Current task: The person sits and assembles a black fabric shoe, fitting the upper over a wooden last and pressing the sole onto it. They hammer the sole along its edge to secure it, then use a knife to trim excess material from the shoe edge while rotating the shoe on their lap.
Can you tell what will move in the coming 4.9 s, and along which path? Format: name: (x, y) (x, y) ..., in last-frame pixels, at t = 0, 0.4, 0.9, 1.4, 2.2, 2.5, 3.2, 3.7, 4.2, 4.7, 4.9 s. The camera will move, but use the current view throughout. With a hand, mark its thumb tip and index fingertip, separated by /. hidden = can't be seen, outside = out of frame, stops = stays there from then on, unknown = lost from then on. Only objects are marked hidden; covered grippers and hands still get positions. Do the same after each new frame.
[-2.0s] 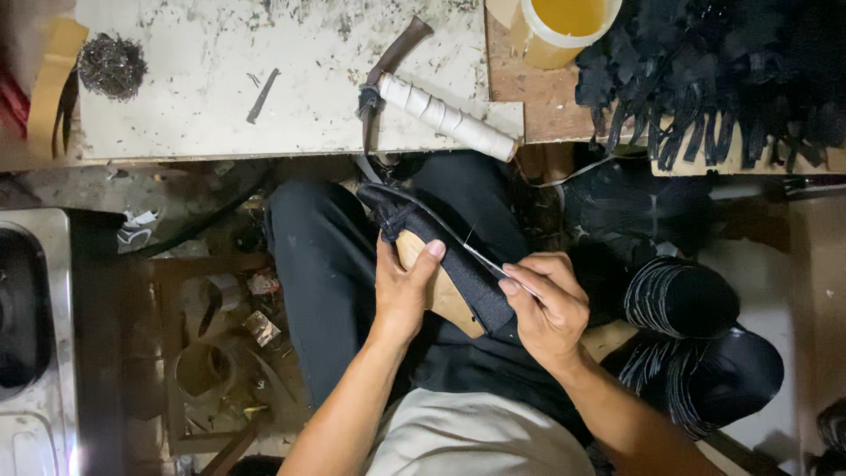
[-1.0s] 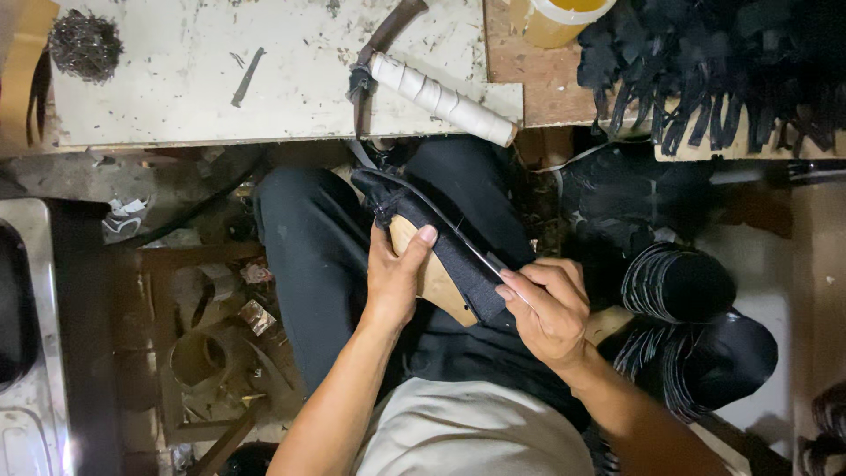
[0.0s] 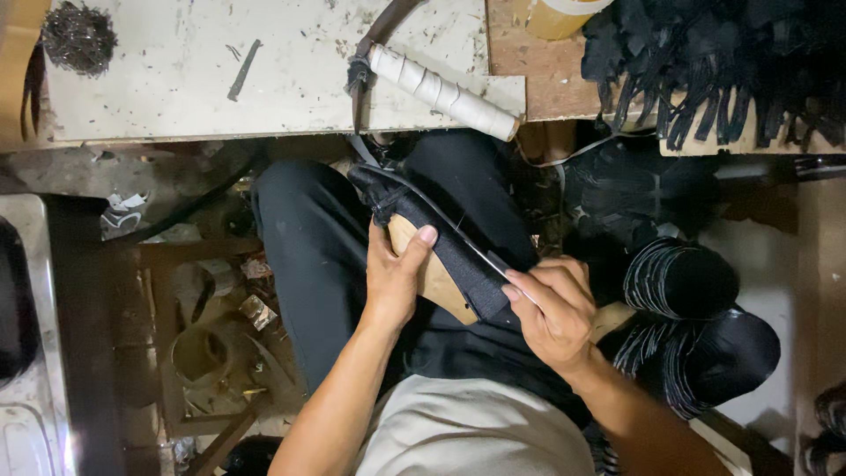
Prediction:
black fabric shoe on wooden last: (432, 247) (435, 247) (435, 245) (440, 244) (434, 245) (433, 246) (436, 244) (437, 244) (433, 245) (422, 255) (412, 250)
thin metal glue applicator stick: (508, 274) (541, 267) outside (622, 22) (486, 253) (498, 266) (509, 271) (516, 283) (556, 119) (530, 92) (530, 92)
left hand: (429, 232)/(402, 200) (429, 231)/(405, 199) (429, 230)/(400, 194) (431, 229)/(404, 192) (432, 228)/(408, 200) (429, 228)/(406, 199) (434, 228)/(407, 195) (434, 228)/(409, 196) (428, 238)/(402, 197) (413, 248)/(386, 208) (396, 234)/(379, 201)
right hand: (506, 285)/(511, 272) (553, 278)/(557, 265) outside (650, 13)/(642, 18) (490, 267)/(492, 248) (502, 281)/(502, 265) (515, 286)/(518, 271) (518, 298)/(522, 283) (565, 151)/(566, 129) (515, 267)/(489, 252) (519, 290)/(512, 262)

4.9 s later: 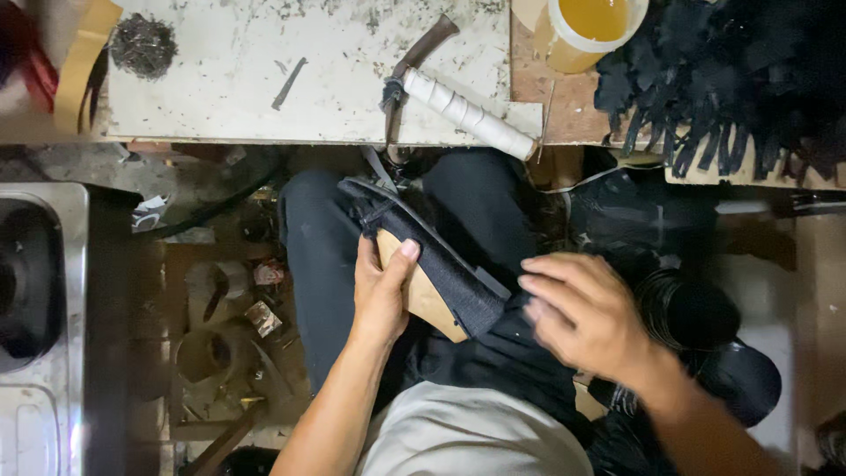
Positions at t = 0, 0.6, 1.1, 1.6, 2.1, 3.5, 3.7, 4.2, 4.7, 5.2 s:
black fabric shoe on wooden last: (424, 262) (478, 239) (476, 248) (471, 245) (468, 301) (424, 284) (434, 285) (436, 289) (448, 297) (451, 298)
hammer with white wrapped handle: (446, 103) (446, 103) (446, 103) (446, 103) (446, 103) (446, 103) (446, 103) (534, 264) (552, 305) (555, 337)
left hand: (411, 245)/(395, 214) (422, 253)/(399, 216) (457, 281)/(393, 217) (458, 283)/(394, 218) (462, 337)/(463, 233) (404, 253)/(394, 215) (427, 249)/(415, 213) (434, 253)/(422, 220) (458, 272)/(442, 238) (460, 273)/(447, 239)
right hand: (528, 304)/(522, 276) (552, 275)/(534, 250) (545, 286)/(522, 255) (541, 290)/(520, 258) (500, 282)/(501, 245) (485, 240)/(481, 221) (473, 120)/(470, 81) (523, 253)/(519, 175) (506, 307)/(498, 297) (511, 339)/(501, 320)

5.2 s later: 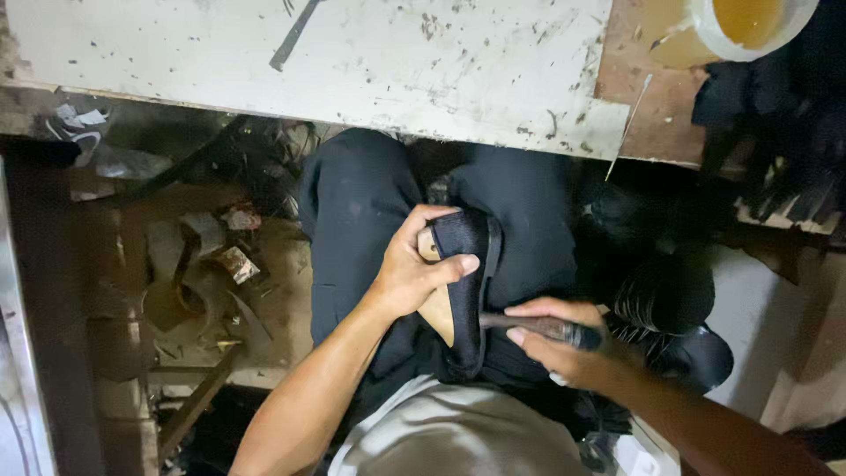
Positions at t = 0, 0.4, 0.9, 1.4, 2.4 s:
black fabric shoe on wooden last: (459, 287) (450, 278) (431, 289) (425, 283) (433, 296)
hammer with white wrapped handle: (558, 336) (559, 333) (566, 93) (567, 104) (567, 104)
left hand: (473, 263)/(460, 220) (462, 249)/(448, 206) (417, 252)/(393, 202) (428, 261)/(382, 215) (430, 250)/(407, 211)
right hand: (512, 331)/(504, 308) (501, 332)/(495, 305) (523, 83)/(527, 32) (478, 311)/(477, 281) (488, 297)/(490, 274)

